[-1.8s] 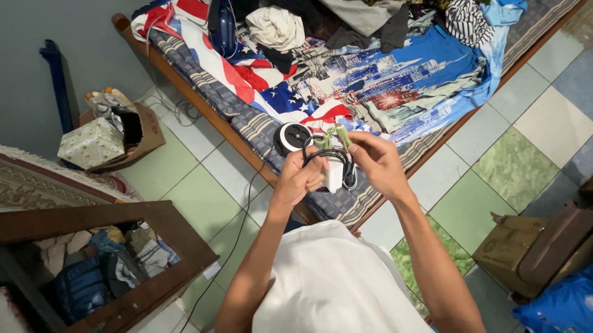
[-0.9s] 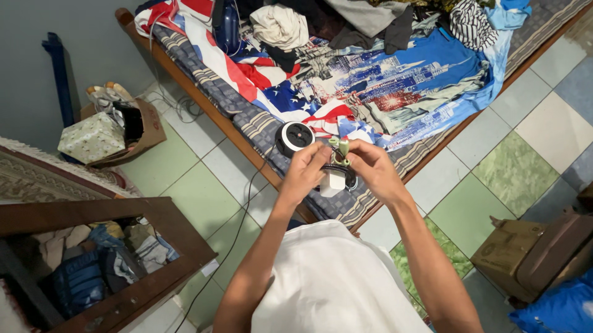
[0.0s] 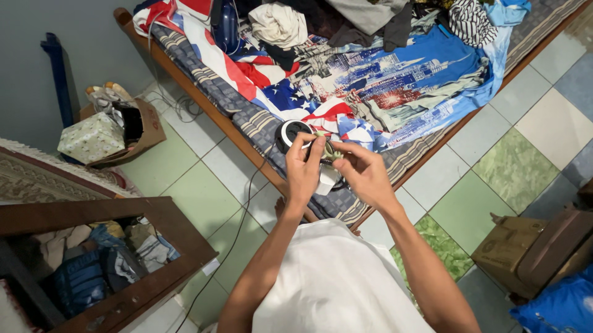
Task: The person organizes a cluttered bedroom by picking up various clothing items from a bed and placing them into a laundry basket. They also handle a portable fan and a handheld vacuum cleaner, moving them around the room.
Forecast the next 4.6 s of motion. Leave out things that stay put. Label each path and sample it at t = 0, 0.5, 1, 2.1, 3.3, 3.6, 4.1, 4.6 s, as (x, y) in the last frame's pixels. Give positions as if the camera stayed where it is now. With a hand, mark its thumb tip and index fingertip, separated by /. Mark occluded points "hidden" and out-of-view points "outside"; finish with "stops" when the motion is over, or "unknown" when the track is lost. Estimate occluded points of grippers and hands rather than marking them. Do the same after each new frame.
white charger with coiled black cable and green tie: (328, 166) (332, 168) (334, 171) (344, 152) (342, 169) stops
left hand: (321, 140)/(320, 144) (323, 144)/(326, 133) (322, 140)/(329, 143) (350, 170)/(348, 135) (333, 144)/(338, 149) (331, 144)/(339, 141) (347, 149)/(347, 132) (344, 149)/(340, 135)
right hand: (335, 162)/(331, 147) (341, 153)/(345, 142) (350, 151)/(356, 146) (365, 135)/(368, 120) (355, 149)/(357, 145) (352, 149)/(362, 148) (353, 138)/(356, 137) (357, 146)/(353, 140)

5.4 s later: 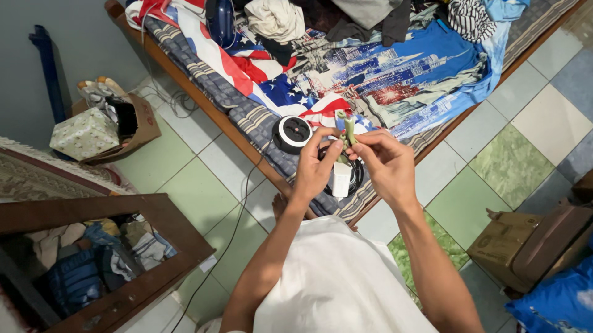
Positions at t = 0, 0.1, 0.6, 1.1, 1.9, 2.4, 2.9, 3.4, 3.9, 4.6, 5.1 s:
white charger with coiled black cable and green tie: (342, 172) (343, 172) (344, 174) (340, 178) (343, 177) (340, 183) (342, 182) (349, 182) (348, 179) (365, 180) (354, 211)
left hand: (340, 144)/(341, 137) (341, 145)/(343, 139) (349, 154)/(346, 130) (347, 156)/(349, 145) (352, 155)/(350, 142) (353, 158)/(351, 149) (357, 157)/(353, 149) (361, 162)/(362, 146) (353, 154)/(355, 143) (361, 159)/(364, 139) (339, 185)/(345, 187)
right hand: (356, 146)/(353, 140) (357, 144)/(354, 139) (360, 144)/(364, 141) (354, 155)/(355, 155) (361, 153)/(361, 149) (360, 164)/(362, 154) (362, 163)/(368, 155) (372, 157)/(380, 153) (364, 167)/(364, 154) (364, 183)/(374, 152) (348, 212)/(349, 201)

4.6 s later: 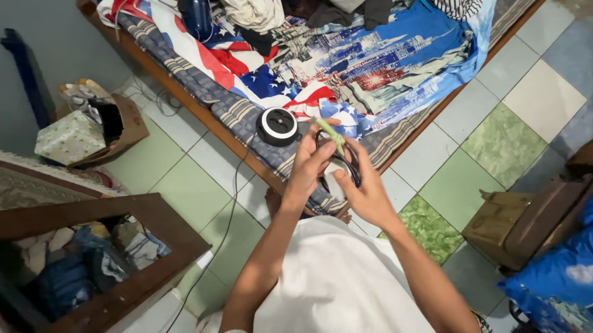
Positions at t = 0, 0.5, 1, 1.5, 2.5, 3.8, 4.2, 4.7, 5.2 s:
white charger with coiled black cable and green tie: (337, 168) (338, 199) (347, 183) (345, 179) (537, 156) outside outside hidden hidden
black charger with coiled white cable: hidden (334, 158) (334, 158) (332, 158) (520, 144) outside outside outside outside
left hand: (332, 147)/(335, 126) (323, 174)/(329, 176) (321, 177)/(315, 173) (339, 171)/(328, 167) (493, 143)/(487, 141) outside outside outside outside
right hand: (335, 172)/(344, 139) (332, 201)/(333, 190) (346, 175)/(348, 175) (344, 170)/(342, 170) (544, 152)/(536, 146) outside outside outside outside

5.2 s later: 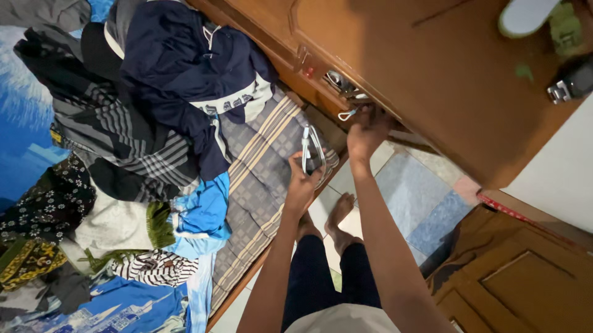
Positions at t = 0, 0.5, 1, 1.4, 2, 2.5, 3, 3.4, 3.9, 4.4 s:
black charger with coiled white cable: (311, 154) (322, 133) (334, 86) hidden hidden hidden hidden hidden hidden hidden
navy garment with white lettered stripe: (196, 72) (196, 72) (196, 72) (196, 72) (196, 72) (205, 63) (220, 139) (213, 197) (155, 265) (68, 224)
left hand: (323, 166)/(310, 154) (330, 147)/(320, 136) (331, 105)/(327, 87) (334, 99)/(334, 84) (227, 179)/(220, 168) (227, 187)/(217, 182) (233, 176)/(235, 168) (211, 236)/(192, 229) (165, 291)/(142, 284) (78, 229)/(62, 233)
right hand: (367, 110)/(384, 101) (345, 147)/(353, 135) (341, 95)/(334, 87) (334, 103)/(337, 87) (257, 169)/(256, 146) (235, 104)/(230, 95) (273, 201)/(270, 191) (244, 163)/(230, 153) (183, 242)/(173, 236) (151, 94)/(150, 82)

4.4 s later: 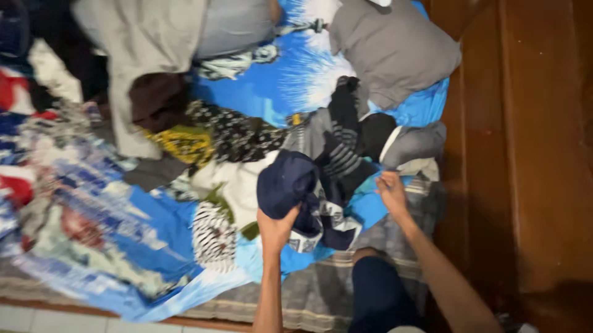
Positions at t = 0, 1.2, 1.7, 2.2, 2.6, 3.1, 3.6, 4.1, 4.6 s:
navy garment with white lettered stripe: (295, 192) (343, 119) (321, 136) (310, 158) (249, 244) outside outside outside outside
gray pillow: (394, 51) (395, 42) (387, 85) (372, 109) (316, 177) outside outside outside outside
left hand: (297, 203)/(280, 188) (349, 118)/(331, 116) (324, 138)/(307, 137) (314, 159)/(297, 157) (253, 248)/(235, 239) outside outside outside outside
right hand: (376, 175)/(381, 169) (389, 119)/(389, 125) (390, 189)/(391, 192) (377, 138)/(383, 132) (349, 208)/(348, 189) outside outside outside outside

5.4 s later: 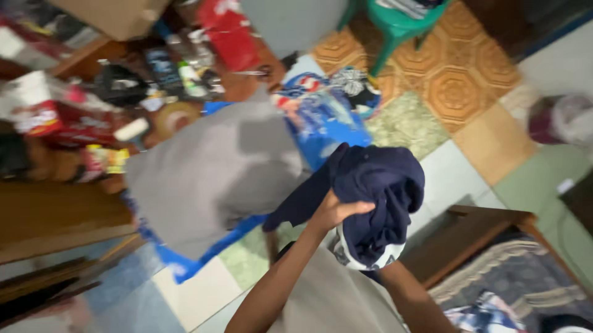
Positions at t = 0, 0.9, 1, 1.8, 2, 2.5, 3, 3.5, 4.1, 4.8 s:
navy garment with white lettered stripe: (375, 196) (412, 65) (402, 56) (349, 91) (350, 92) (363, 86) (363, 86) hidden hidden hidden
left hand: (369, 207)/(371, 177) (419, 78)/(407, 78) (415, 64)/(395, 63) (360, 109)/(350, 110) (361, 109)/(350, 110) (407, 106)/(390, 104) (449, 171)/(433, 191) (495, 270)/(486, 287) outside outside
right hand: (370, 174)/(365, 161) (427, 67)/(424, 57) (415, 60)/(411, 57) (364, 99)/(356, 82) (365, 101)/(357, 83) (416, 88)/(401, 77) (441, 154)/(428, 159) (451, 250)/(449, 254) outside outside

